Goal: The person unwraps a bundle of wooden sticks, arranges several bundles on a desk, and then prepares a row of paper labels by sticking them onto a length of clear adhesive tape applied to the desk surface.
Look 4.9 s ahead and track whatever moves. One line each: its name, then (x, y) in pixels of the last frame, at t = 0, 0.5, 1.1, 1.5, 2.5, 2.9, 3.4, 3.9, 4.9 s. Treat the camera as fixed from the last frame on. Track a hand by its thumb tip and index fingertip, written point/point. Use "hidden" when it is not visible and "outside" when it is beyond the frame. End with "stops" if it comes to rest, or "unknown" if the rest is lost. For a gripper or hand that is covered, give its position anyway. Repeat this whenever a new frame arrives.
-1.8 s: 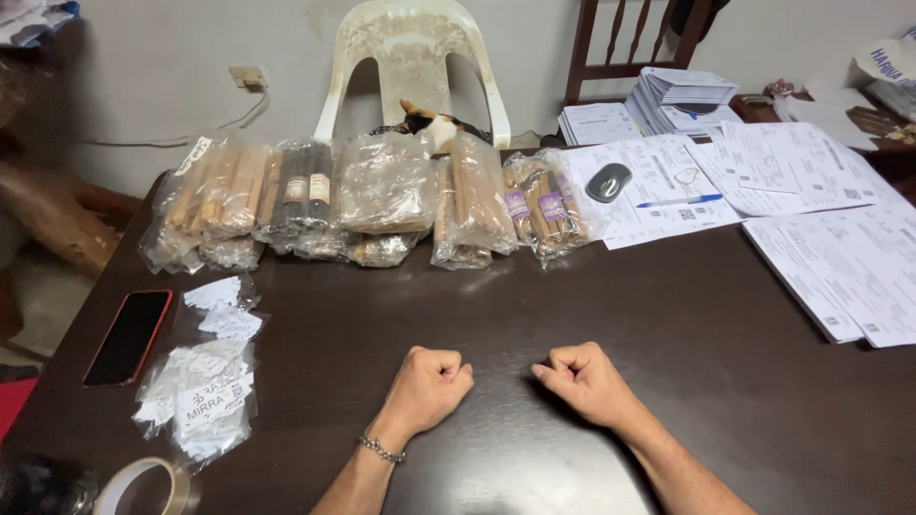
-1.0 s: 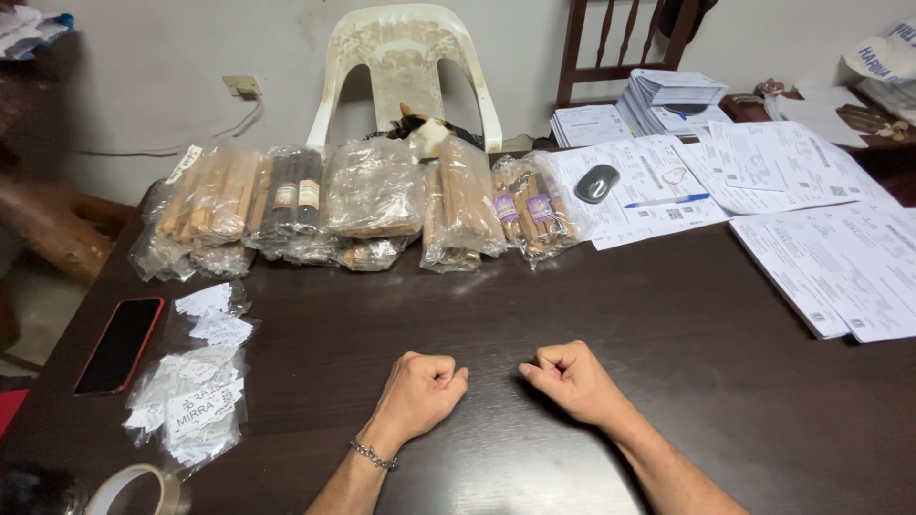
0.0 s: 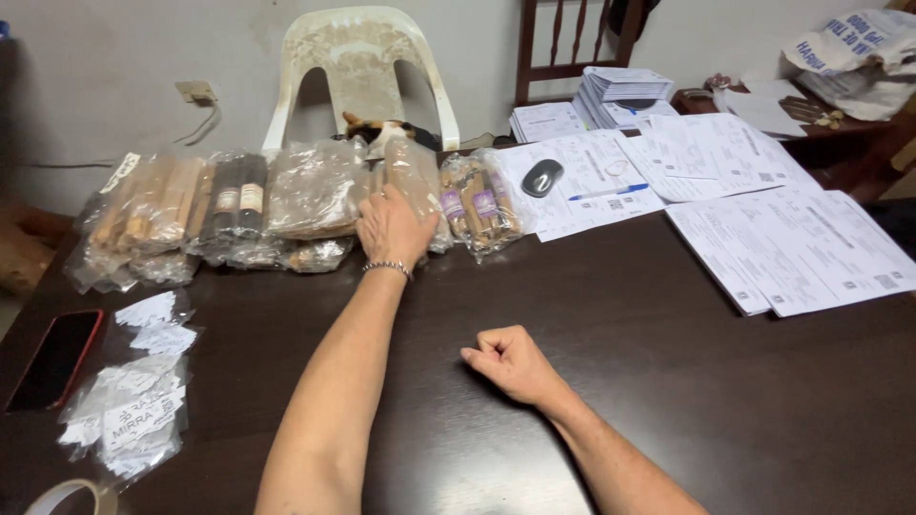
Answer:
large clear plastic bag: (412, 183) (417, 206) (448, 331) (421, 356) (407, 384) (454, 414) (455, 424) (444, 436) outside
left hand: (437, 216)/(398, 201) (436, 229)/(409, 217) (461, 386)/(405, 323) (454, 396)/(421, 331) (329, 351)/(344, 328) (355, 425)/(326, 379) (363, 415)/(362, 386) (346, 433)/(356, 434) (416, 514)/(431, 480)
right hand: (465, 354)/(502, 368) (470, 341)/(506, 356) (461, 336)/(448, 333) (438, 375)/(421, 352) (501, 404)/(492, 385) (558, 364)/(546, 361) (450, 372)/(455, 366) (449, 373)/(443, 367) outside

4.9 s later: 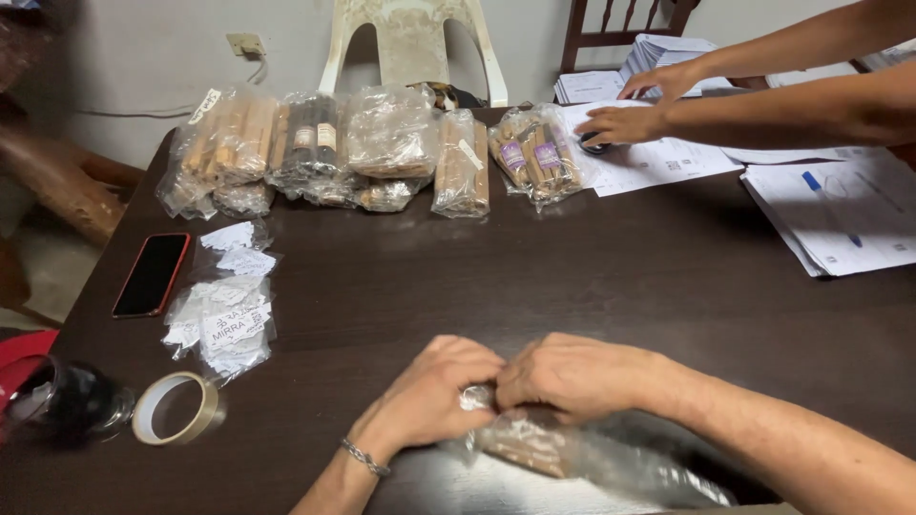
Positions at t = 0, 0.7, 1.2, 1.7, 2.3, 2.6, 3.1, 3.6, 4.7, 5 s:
large clear plastic bag: (551, 443) (547, 455) (511, 391) (505, 391) (507, 387) (504, 367) (499, 368) (499, 368) (495, 366) (492, 364)
left hand: (495, 414)/(508, 387) (501, 415)/(495, 419) (481, 402)/(461, 425) (480, 399)/(480, 393) (480, 382)/(484, 359) (488, 383)/(492, 378) (493, 404)/(487, 384) (490, 403)/(483, 394) (485, 396)/(480, 398) (487, 392)/(477, 392)
right hand: (507, 419)/(521, 417) (529, 441)/(544, 440) (529, 452)/(552, 432) (545, 418)/(525, 383) (552, 391)/(521, 385) (563, 345)/(560, 320) (500, 395)/(511, 392) (502, 400)/(512, 400) (504, 377)/(515, 384) (501, 380)/(507, 376)

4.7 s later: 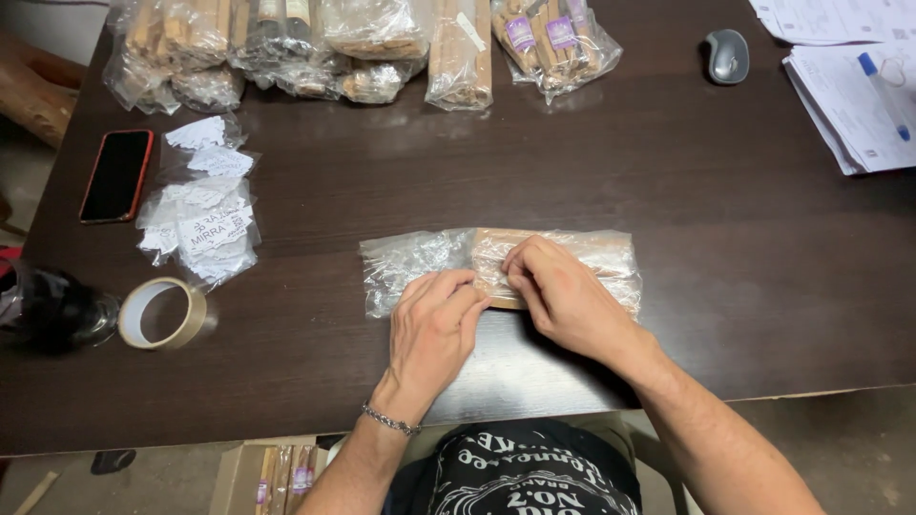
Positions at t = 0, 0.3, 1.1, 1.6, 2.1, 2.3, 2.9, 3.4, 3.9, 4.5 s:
large clear plastic bag: (498, 269) (496, 267) (494, 267) (494, 267) (493, 268) (493, 269) (492, 265) (477, 259) (476, 224) (479, 223)
left hand: (487, 299)/(481, 302) (489, 296)/(479, 295) (497, 297)/(490, 306) (492, 299)/(485, 308) (492, 298)/(486, 304) (491, 298)/(484, 306) (484, 294)/(482, 300) (498, 281)/(484, 280) (491, 237)/(475, 250) (489, 243)/(473, 262)
right hand: (507, 279)/(519, 287) (505, 282)/(511, 279) (509, 289)/(513, 296) (515, 283)/(520, 294) (518, 279)/(522, 289) (520, 277)/(522, 286) (514, 277)/(518, 285) (496, 272)/(502, 275) (494, 223)/(501, 228) (499, 225)/(506, 232)

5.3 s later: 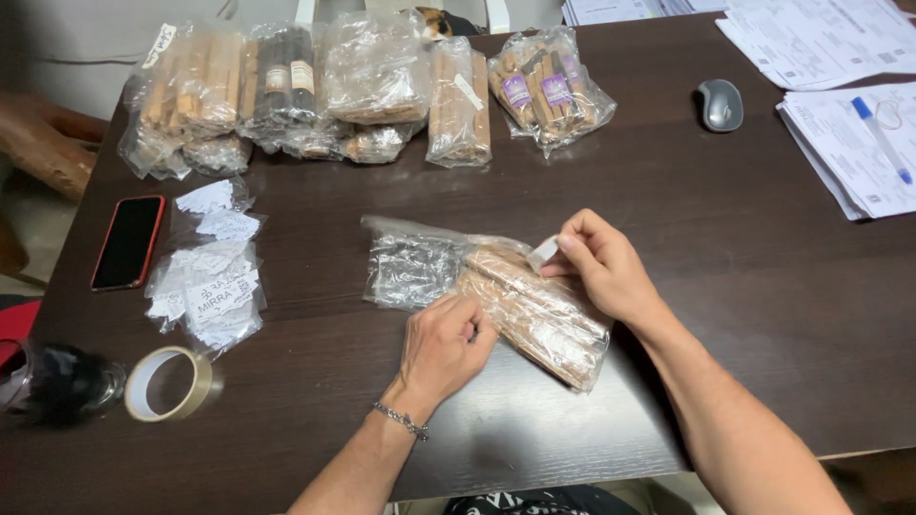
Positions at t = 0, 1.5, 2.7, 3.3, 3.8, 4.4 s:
large clear plastic bag: (490, 293) (531, 287) (489, 341) (473, 343) (473, 345) (445, 339)
wrapped bundle of wooden sticks: hidden hidden (459, 332) (440, 335) (480, 335) (667, 253)
left hand: (484, 318)/(470, 337) (453, 381)/(488, 356) (382, 340)/(383, 357) (372, 338)/(380, 347) (344, 343)/(353, 358) (304, 363)/(314, 383)
right hand: (563, 236)/(559, 245) (585, 288)/(579, 268) (612, 311)/(601, 310) (483, 365)/(472, 320) (530, 358)/(509, 324) (702, 316)/(698, 257)

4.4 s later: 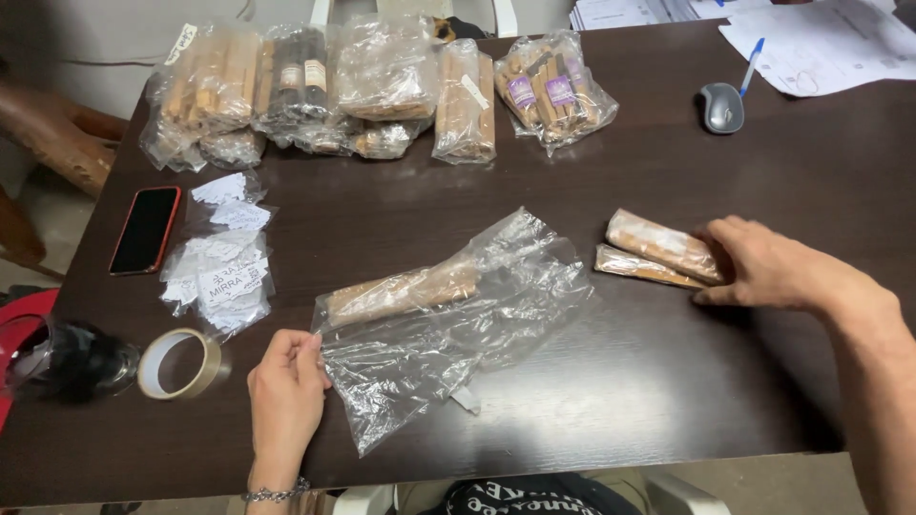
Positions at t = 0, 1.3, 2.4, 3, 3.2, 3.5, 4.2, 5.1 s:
large clear plastic bag: (447, 322) (435, 352) (442, 366) (610, 393) (643, 339) (647, 344) (704, 440) (871, 400)
wrapped bundle of wooden sticks: (666, 245) (686, 245) stops
thin wrapped bundle of wooden sticks: (647, 267) (666, 271) stops
wrapped bundle of wooden sticks: (402, 293) (507, 319) (701, 319) stops
left hand: (310, 340)/(319, 360) (297, 339)/(305, 351) (321, 402)/(243, 356) (478, 420)/(485, 397) (511, 385)/(529, 390) (517, 384)/(532, 402) (570, 443)/(560, 453) (540, 400)/(535, 373)
right hand: (698, 304)/(695, 248) (527, 340)/(506, 285) (595, 352)/(584, 300) (816, 356)/(801, 286) (761, 495)/(686, 330) (777, 431)/(769, 362) (837, 511)/(846, 503) outside

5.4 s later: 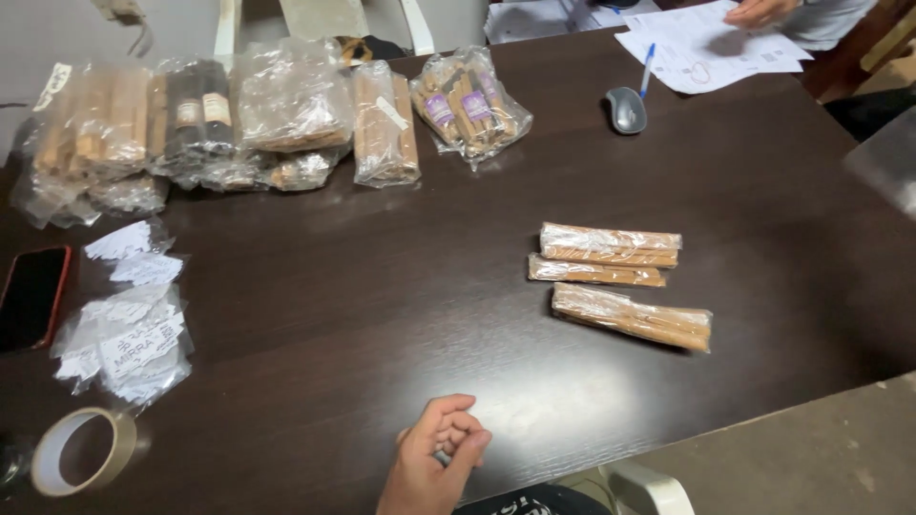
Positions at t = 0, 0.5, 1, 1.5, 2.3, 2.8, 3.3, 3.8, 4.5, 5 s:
large clear plastic bag: (788, 336) (789, 228) stops
wrapped bundle of wooden sticks: (610, 245) (610, 245) (611, 245) (489, 275) (423, 288) stops
thin wrapped bundle of wooden sticks: (597, 272) (597, 272) (598, 273) (469, 300) (430, 321) stops
wrapped bundle of wooden sticks: (631, 318) (631, 318) (613, 310) (492, 338) (461, 363) stops
small clear packet of white paper labels: (146, 269) (146, 269) (146, 269) (146, 269) (146, 269) (162, 265) (159, 258) (369, 260) (434, 294) (425, 293)
left hand: (483, 434)/(476, 408) (485, 429)/(485, 407) (486, 436)/(486, 415) (460, 429)/(451, 407) (281, 432)/(245, 406) (184, 284)/(158, 281) (151, 274)/(158, 276) (329, 273)/(339, 261) (424, 301)/(426, 290) (425, 300)/(422, 293)

